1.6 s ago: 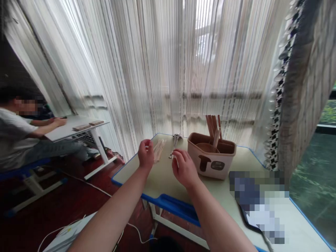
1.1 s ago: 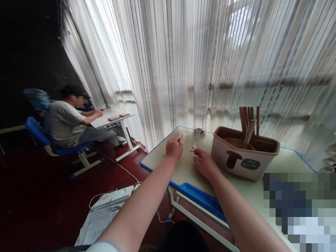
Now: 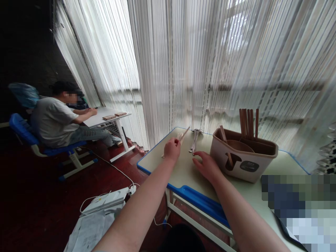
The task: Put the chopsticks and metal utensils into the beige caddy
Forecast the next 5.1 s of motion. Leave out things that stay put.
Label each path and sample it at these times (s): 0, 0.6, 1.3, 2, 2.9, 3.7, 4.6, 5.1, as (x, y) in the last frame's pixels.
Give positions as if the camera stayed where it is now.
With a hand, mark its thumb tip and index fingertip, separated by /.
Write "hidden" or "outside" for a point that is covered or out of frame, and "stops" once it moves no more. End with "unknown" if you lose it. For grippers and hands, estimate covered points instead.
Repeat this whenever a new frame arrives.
wrapped pair of light wooden chopsticks: (182, 138) (183, 136) (189, 140) (189, 139) (221, 121) (233, 129) (237, 134) (235, 136)
left hand: (179, 142)/(179, 142) (185, 139)/(184, 138) (190, 142)/(189, 140) (192, 143)/(192, 141) (224, 122)/(222, 120) (234, 130)/(233, 128) (238, 131)/(239, 130) (237, 132)/(237, 130)
right hand: (194, 158)/(193, 154) (192, 157)/(192, 154) (195, 157)/(194, 159) (195, 157)/(193, 157) (223, 145)/(221, 143) (238, 141)/(238, 139) (236, 141)/(235, 141) (236, 141)/(234, 141)

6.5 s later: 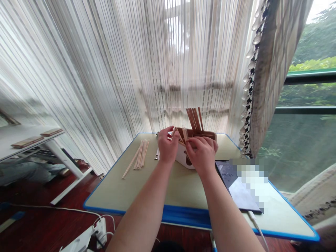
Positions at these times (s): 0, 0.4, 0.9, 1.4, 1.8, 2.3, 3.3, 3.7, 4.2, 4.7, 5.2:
wrapped pair of light wooden chopsticks: (186, 139) (187, 140) (188, 139) (190, 139) (198, 134) (205, 135) (204, 138) stops
wrapped pair of light wooden chopsticks: (180, 138) (180, 139) (184, 139) (187, 139) (195, 134) (203, 134) (202, 137) stops
left hand: (177, 131)/(173, 127) (173, 133)/(176, 131) (182, 133)/(182, 132) (187, 135)/(186, 132) (180, 133)/(182, 132) (179, 134)/(181, 134) (183, 136)/(185, 136) (162, 131)/(171, 129) (132, 148)/(131, 148) (145, 160)/(144, 159) (143, 160)/(142, 159)
right hand: (188, 142)/(188, 141) (189, 143)/(188, 142) (190, 143)/(189, 142) (190, 142)/(190, 141) (198, 140)/(197, 139) (203, 140)/(202, 141) (199, 141)/(203, 139) (203, 143)/(225, 133) (156, 177)/(150, 171) (157, 172)/(156, 168) (158, 172)/(156, 169)

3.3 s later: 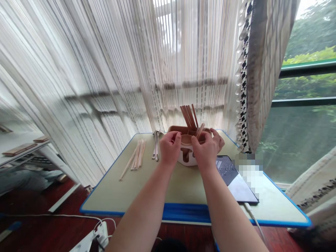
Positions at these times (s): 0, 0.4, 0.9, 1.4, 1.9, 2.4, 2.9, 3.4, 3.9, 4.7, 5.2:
wrapped pair of light wooden chopsticks: hidden hidden hidden hidden hidden (134, 153) (136, 143) (142, 136) (152, 140) (163, 147) (166, 147)
left hand: (179, 133)/(181, 133) (157, 129)/(166, 127) (128, 148)/(127, 149) (143, 160)/(141, 160) (140, 160)/(139, 159) (135, 157)/(135, 155) (134, 152)/(134, 149) (142, 152)/(141, 148) (144, 153)/(146, 150) (151, 158)/(154, 156) (155, 159)/(156, 157)
right hand: (195, 137)/(199, 135) (198, 139)/(218, 127) (154, 176)/(147, 171) (155, 171)/(153, 167) (156, 171)/(154, 168) (156, 171)/(155, 170) (156, 170)/(155, 172) (157, 170)/(156, 170) (157, 168)/(155, 166) (161, 154)/(161, 152) (163, 152)/(163, 155)

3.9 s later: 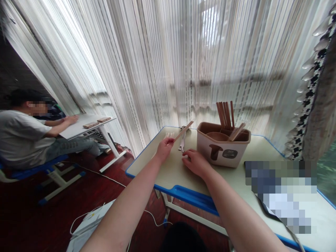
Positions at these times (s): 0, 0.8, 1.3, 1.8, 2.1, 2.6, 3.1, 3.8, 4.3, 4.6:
wrapped pair of light wooden chopsticks: (182, 132) (193, 140) (196, 141) (195, 143) (195, 142) (194, 143) (195, 143) (197, 141) (206, 139) (218, 136)
left hand: (174, 143)/(175, 141) (180, 148)/(182, 147) (184, 149)/(184, 148) (183, 150)/(184, 150) (184, 151)/(185, 150) (185, 151)/(186, 150) (186, 152)/(187, 152) (187, 153)/(188, 153) (196, 153)/(196, 156) (211, 156)/(211, 158)
right hand: (184, 158)/(182, 156) (191, 145)/(190, 144) (193, 144)/(192, 147) (198, 142)/(196, 144) (198, 142)/(196, 144) (203, 140)/(201, 142) (200, 141)/(199, 142) (200, 141)/(199, 141) (208, 138)/(207, 135) (219, 136)/(217, 132)

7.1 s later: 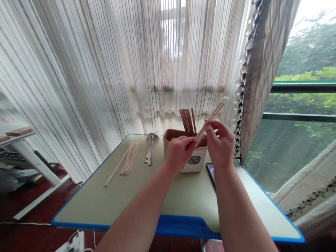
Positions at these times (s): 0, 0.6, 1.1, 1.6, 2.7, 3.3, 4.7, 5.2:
wrapped pair of light wooden chopsticks: (206, 125) (206, 129) (201, 134) (198, 138) (195, 140) (196, 139) (178, 140) (178, 142)
left hand: (196, 143)/(198, 140) (195, 144)/(197, 141) (193, 144)/(195, 143) (194, 144)/(195, 142) (191, 144)/(193, 143) (193, 144)/(194, 144) (157, 133)/(160, 136) (155, 133)/(158, 134)
right hand: (208, 125)/(207, 123) (212, 124)/(208, 123) (214, 124)/(210, 123) (207, 126)/(205, 126) (205, 128)/(207, 125) (202, 130)/(203, 125) (178, 141)/(178, 139) (184, 139)/(183, 136)

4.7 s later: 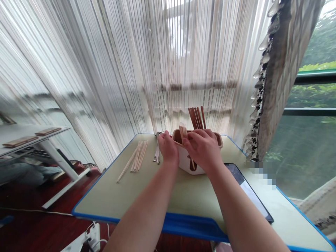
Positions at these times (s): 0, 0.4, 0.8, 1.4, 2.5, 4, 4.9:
long metal spoon: (157, 148) (157, 148) (157, 148) (157, 148) (156, 149) (155, 145) (145, 129)
left hand: (164, 132)/(167, 134) (162, 131)/(165, 133) (131, 131)/(133, 131) (141, 139)/(146, 142) (158, 148)/(156, 149) (154, 148)/(153, 150) (143, 143)/(146, 144)
right hand: (185, 140)/(186, 137) (192, 137)/(190, 134) (166, 166)/(159, 156) (157, 170)/(155, 160) (157, 170)/(154, 157) (156, 172)/(154, 158) (160, 155)/(156, 148)

